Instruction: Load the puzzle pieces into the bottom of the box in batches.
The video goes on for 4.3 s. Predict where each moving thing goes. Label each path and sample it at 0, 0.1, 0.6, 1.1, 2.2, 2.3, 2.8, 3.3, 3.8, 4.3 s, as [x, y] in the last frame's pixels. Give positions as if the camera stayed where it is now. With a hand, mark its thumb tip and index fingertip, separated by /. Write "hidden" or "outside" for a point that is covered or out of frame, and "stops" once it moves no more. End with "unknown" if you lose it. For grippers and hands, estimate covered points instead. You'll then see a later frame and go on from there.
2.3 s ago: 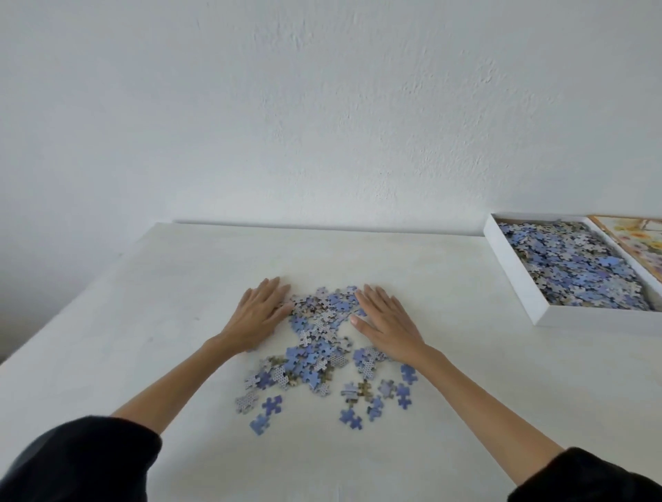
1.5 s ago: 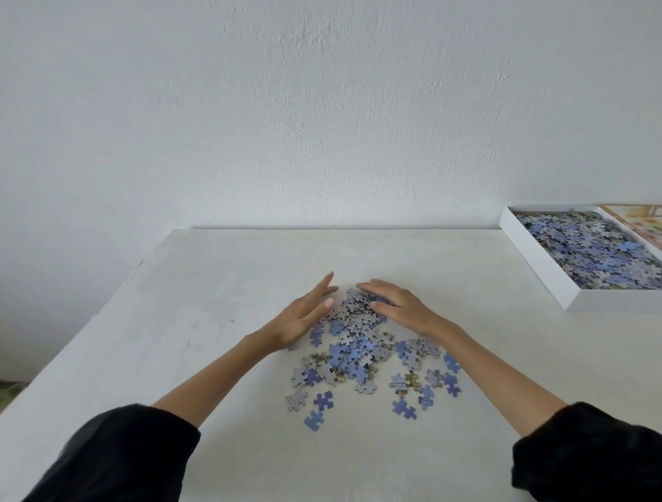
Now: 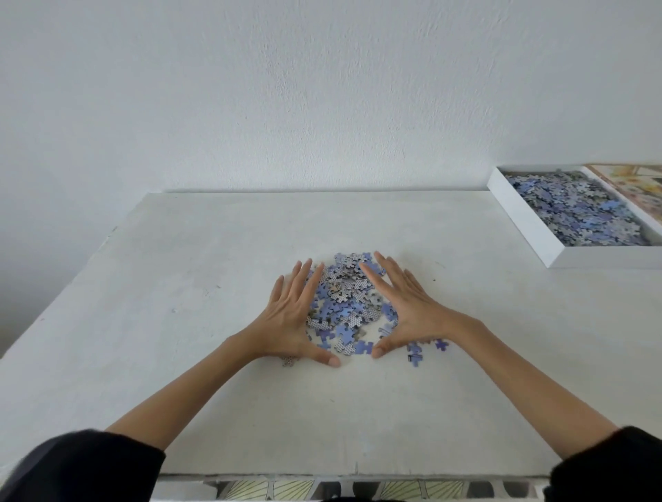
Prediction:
pile of loose puzzle pieces: [348, 305] [347, 305] [347, 307] [352, 310] [362, 333] stops
handful of puzzle pieces: hidden hidden hidden hidden [324, 303] [322, 296] [372, 259] [520, 215] [594, 213] hidden
handful of puzzle pieces: hidden hidden hidden hidden [383, 269] [386, 265] [435, 231] [567, 173] [603, 181] hidden
left hand: [343, 362]/[323, 260] [345, 360]/[324, 256] [346, 349]/[322, 255] [355, 350]/[334, 254] [338, 313]/[352, 289] [339, 302]/[351, 293] [394, 265]/[396, 263] [533, 224]/[543, 219] [621, 219]/[610, 217] [594, 217]/[591, 211]
right hand: [367, 357]/[361, 261] [366, 352]/[351, 258] [355, 314]/[337, 269] [367, 348]/[354, 254] [366, 276]/[354, 262] [368, 272]/[361, 265] [415, 242]/[413, 237] [542, 185]/[543, 177] [580, 187]/[580, 184] [582, 165]/[573, 147]

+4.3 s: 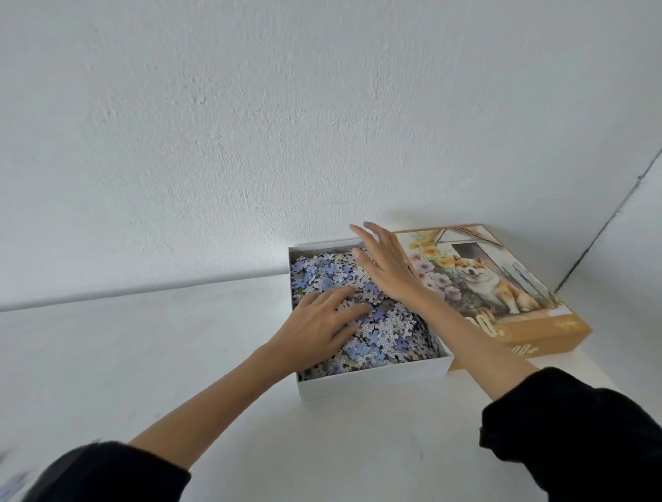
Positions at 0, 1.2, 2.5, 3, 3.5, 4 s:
pile of loose puzzle pieces: [10, 484] [10, 484] [10, 484] outside outside outside
left hand: [356, 321]/[366, 306] [342, 303]/[330, 269] [33, 410]/[92, 372] outside outside outside
right hand: [353, 249]/[350, 226] [353, 283]/[349, 256] [135, 357]/[128, 333] outside outside outside

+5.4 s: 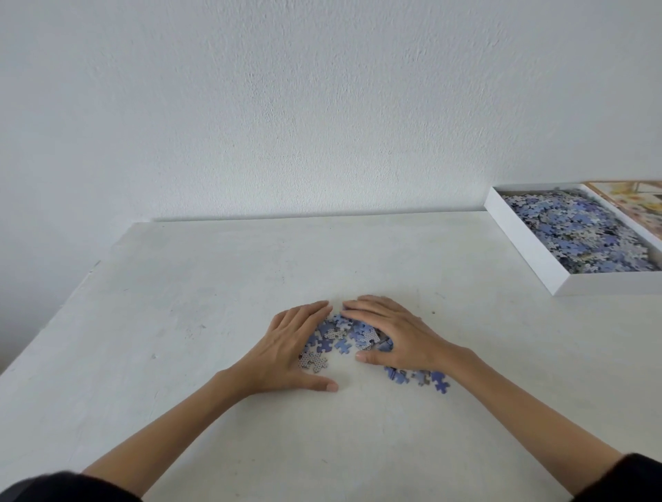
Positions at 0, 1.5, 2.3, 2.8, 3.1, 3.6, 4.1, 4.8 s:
pile of loose puzzle pieces: [349, 337] [375, 337] stops
handful of puzzle pieces: hidden [322, 333] [483, 273] [600, 233] [594, 225] hidden hidden hidden
handful of puzzle pieces: hidden [387, 302] [539, 242] [630, 194] [604, 196] hidden hidden hidden
left hand: [338, 385]/[334, 303] [349, 335]/[343, 335] [511, 275]/[507, 274] [626, 237]/[622, 234] [623, 229]/[608, 226] [605, 242]/[575, 216] [591, 225]/[577, 216] [451, 258]/[436, 258]
right hand: [351, 354]/[338, 306] [369, 310]/[363, 305] [512, 250]/[508, 247] [602, 199]/[604, 197] [582, 202]/[580, 193] [561, 205]/[547, 190] [572, 192]/[561, 180] [464, 237]/[450, 224]

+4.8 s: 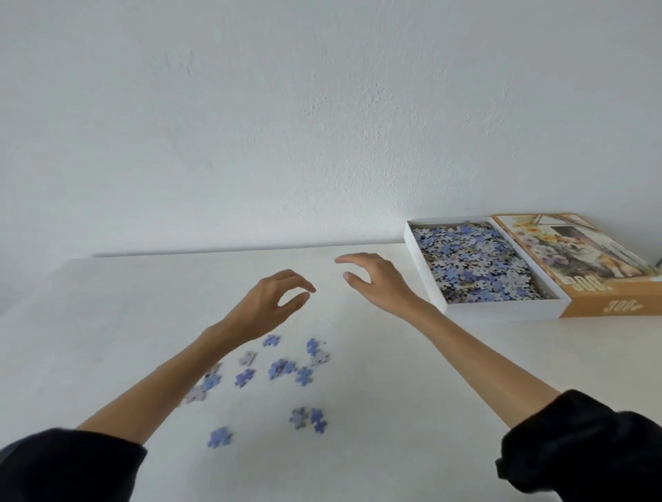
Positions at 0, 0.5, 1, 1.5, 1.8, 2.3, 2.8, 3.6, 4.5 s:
pile of loose puzzle pieces: [269, 375] [236, 384] [235, 385] [238, 382] [236, 373] [230, 379] stops
small bunch of puzzle pieces: hidden hidden hidden hidden hidden hidden [293, 347] [311, 347] hidden
left hand: [314, 291]/[316, 291] [195, 368]/[205, 326] [199, 440]/[225, 340] [230, 429]/[239, 335] [227, 397]/[237, 338] [204, 355]/[221, 342] [223, 350]/[233, 339] [214, 344]/[213, 340] [203, 384]/[214, 366]
right hand: [345, 271]/[336, 258] [267, 356]/[277, 322] [271, 420]/[283, 341] [244, 407]/[264, 331] [246, 380]/[257, 338] [293, 354]/[288, 343] [288, 357]/[290, 345] [287, 366]/[288, 351] [272, 344]/[272, 352]

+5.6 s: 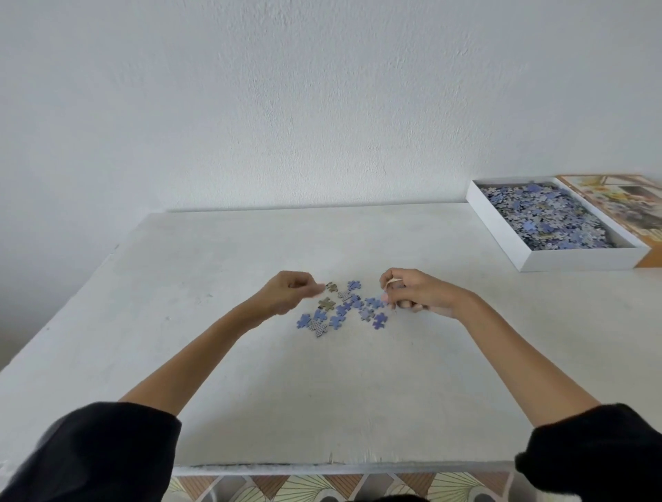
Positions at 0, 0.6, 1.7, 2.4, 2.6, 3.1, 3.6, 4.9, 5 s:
small bunch of puzzle pieces: hidden hidden [293, 283] [299, 302] [304, 301] [289, 287] [282, 298] [293, 287] [294, 286]
small bunch of puzzle pieces: [396, 286] [388, 292] [384, 292] [398, 275] [404, 281] [401, 295] [394, 304] [380, 303] [378, 302]
left hand: [322, 288]/[307, 300] [324, 312]/[328, 288] [312, 268]/[300, 277] [323, 333]/[324, 318] [320, 332]/[316, 317] [310, 275]/[315, 283] [310, 322]/[303, 311] [303, 284]/[314, 294] [316, 290]/[321, 297]
right hand: [382, 299]/[381, 293] [388, 285]/[390, 288] [376, 301]/[376, 298] [402, 276]/[390, 270] [396, 269]/[392, 271] [371, 307]/[376, 304] [375, 329]/[387, 318] [358, 320]/[369, 313] [364, 311]/[372, 312]

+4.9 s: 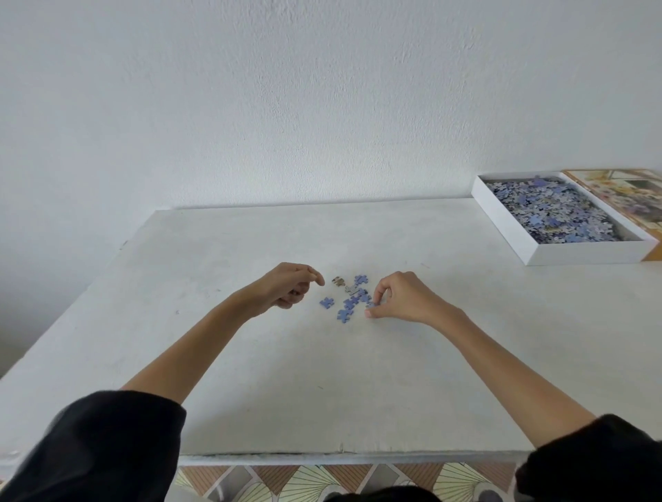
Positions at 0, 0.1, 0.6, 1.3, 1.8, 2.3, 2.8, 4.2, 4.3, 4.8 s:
small bunch of puzzle pieces: [301, 281] [302, 280] [308, 291] [311, 288] [314, 282] [317, 276] [321, 275] [333, 275] [332, 271] [307, 265]
small bunch of puzzle pieces: [387, 296] [386, 296] [408, 288] [388, 283] [387, 285] [386, 286] [412, 281] [380, 272] [381, 269] [404, 271]
left hand: [311, 277]/[322, 287] [323, 284]/[329, 290] [331, 307]/[327, 297] [330, 307]/[327, 291] [326, 285]/[314, 287] [334, 282]/[341, 276] [338, 286]/[334, 282] [338, 282]/[334, 275] [336, 281]/[331, 279] [323, 267]/[328, 268]
right hand: [365, 314]/[376, 307] [371, 304]/[380, 305] [392, 257]/[390, 269] [366, 282]/[365, 289] [358, 297]/[364, 286] [371, 298]/[378, 296] [382, 262]/[374, 256] [355, 283]/[359, 274] [355, 284]/[362, 277] [387, 257]/[377, 246]

